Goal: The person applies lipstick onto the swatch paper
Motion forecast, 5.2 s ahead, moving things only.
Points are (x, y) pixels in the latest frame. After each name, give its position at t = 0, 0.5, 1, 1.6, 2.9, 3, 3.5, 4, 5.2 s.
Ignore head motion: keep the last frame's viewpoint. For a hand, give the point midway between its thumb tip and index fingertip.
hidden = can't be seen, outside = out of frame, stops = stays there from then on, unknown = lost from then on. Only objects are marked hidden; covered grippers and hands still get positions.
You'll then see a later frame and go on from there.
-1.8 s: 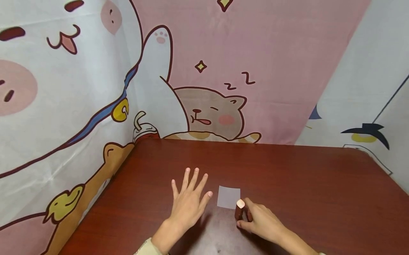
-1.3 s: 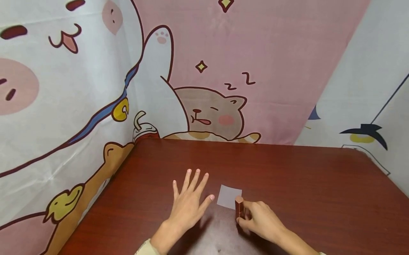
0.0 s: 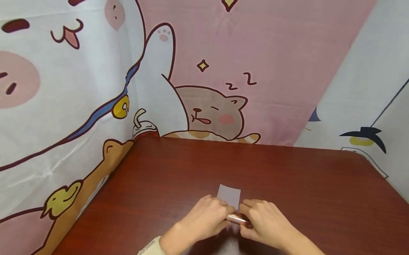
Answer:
rose-gold lipstick tube: (245, 222) (248, 219) (262, 202) (265, 202) (250, 211) (250, 210) (250, 213) (255, 217) (260, 221)
rose-gold lipstick cap: (233, 217) (234, 214) (204, 196) (198, 209) stops
left hand: (234, 222) (234, 217) (211, 203) (204, 214) (259, 210) stops
right hand: (249, 225) (246, 221) (267, 211) (265, 205) (252, 219) (253, 219) (251, 221) (260, 226) (265, 223)

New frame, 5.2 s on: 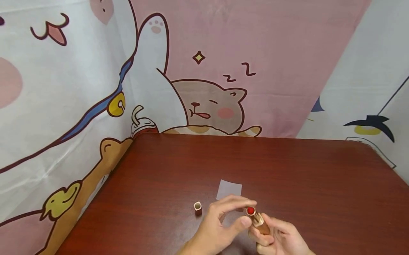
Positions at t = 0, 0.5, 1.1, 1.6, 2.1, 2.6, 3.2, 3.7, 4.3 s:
rose-gold lipstick tube: (258, 221) (260, 189) (246, 182) (238, 181) (242, 178) (238, 190) (247, 180) (241, 180) (239, 179)
left hand: (257, 211) (242, 215) (244, 218) (243, 217) (239, 185) (244, 193) (239, 212) (238, 216) (238, 216)
right hand: (264, 223) (261, 192) (248, 186) (241, 186) (247, 180) (246, 195) (251, 181) (244, 183) (242, 183)

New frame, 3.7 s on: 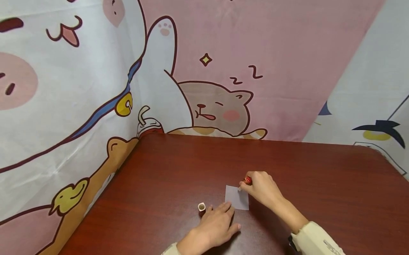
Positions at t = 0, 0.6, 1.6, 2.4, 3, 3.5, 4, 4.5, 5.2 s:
rose-gold lipstick tube: (246, 182) (244, 181) (251, 185) (245, 196) (241, 199) (246, 203) (253, 190) (255, 190) (252, 203)
rose-gold lipstick cap: (202, 209) (202, 209) (202, 209) (202, 209) (202, 209) (202, 209) (202, 209) (210, 197) (222, 199)
left hand: (242, 218) (242, 219) (242, 215) (248, 198) (244, 196) (241, 203) (208, 210) (218, 203) (227, 205)
right hand: (249, 185) (246, 185) (254, 185) (253, 197) (251, 205) (255, 207) (259, 196) (262, 194) (256, 206)

